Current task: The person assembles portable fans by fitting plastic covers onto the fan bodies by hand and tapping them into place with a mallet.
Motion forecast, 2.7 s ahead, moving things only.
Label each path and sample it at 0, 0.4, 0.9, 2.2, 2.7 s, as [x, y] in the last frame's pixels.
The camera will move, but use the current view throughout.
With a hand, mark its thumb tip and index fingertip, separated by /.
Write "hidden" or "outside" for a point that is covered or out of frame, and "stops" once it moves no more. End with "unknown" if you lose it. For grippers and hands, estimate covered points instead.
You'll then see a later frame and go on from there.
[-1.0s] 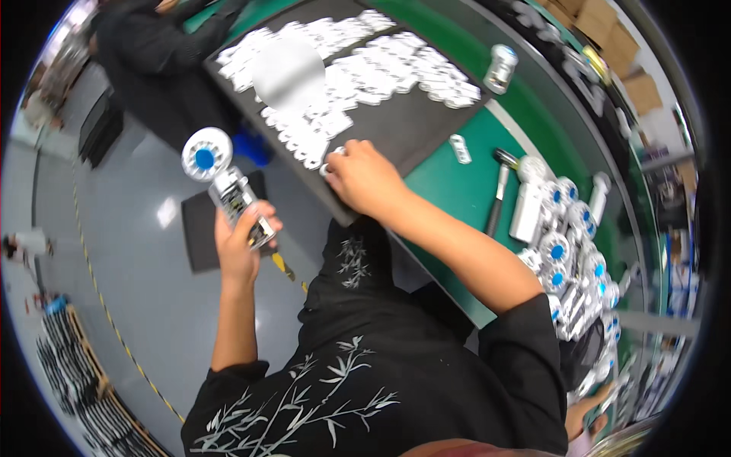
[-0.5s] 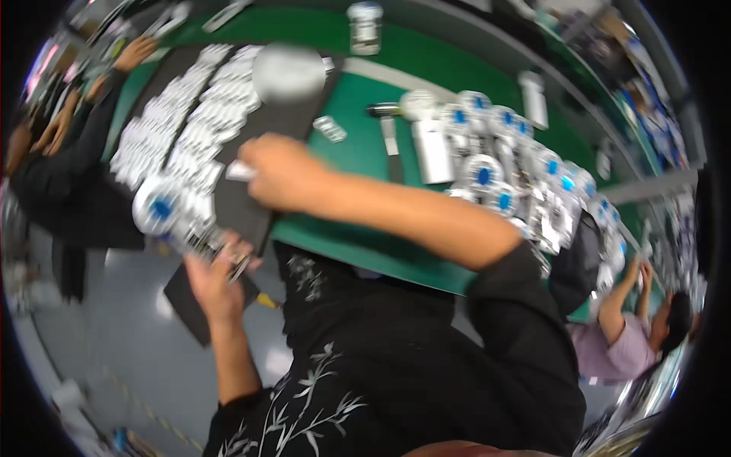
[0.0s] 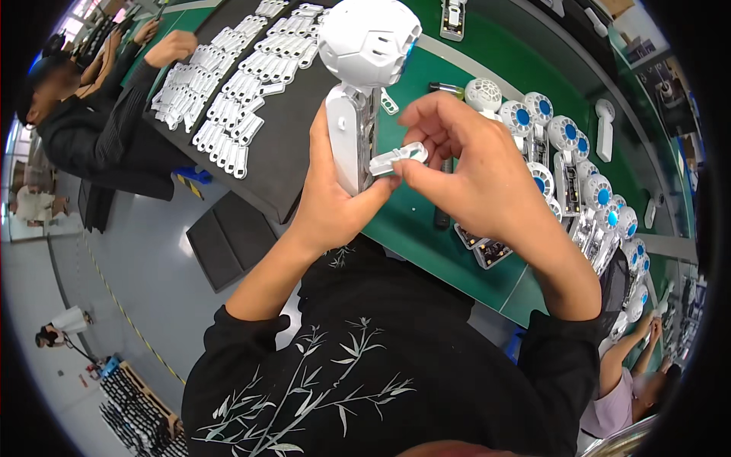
white portable fan with blue center: [360, 91] [347, 102] [308, 148] [300, 154] [367, 119]
small white plastic cover: [397, 158] [357, 151] [320, 187] [306, 187] [369, 155]
white portable fan with blue center: [604, 128] [604, 128] [633, 118] [417, 101] [417, 101]
mallet with black handle: [443, 154] [443, 154] [443, 154] [459, 144] [490, 210]
left hand: [389, 175]/[342, 98] [376, 167]/[346, 121] [338, 201]/[317, 167] [317, 213]/[316, 175] [374, 184]/[373, 145]
right hand: [405, 163]/[409, 128] [555, 86]/[565, 76] [635, 119]/[621, 119] [456, 109]/[469, 85] [495, 178]/[477, 206]

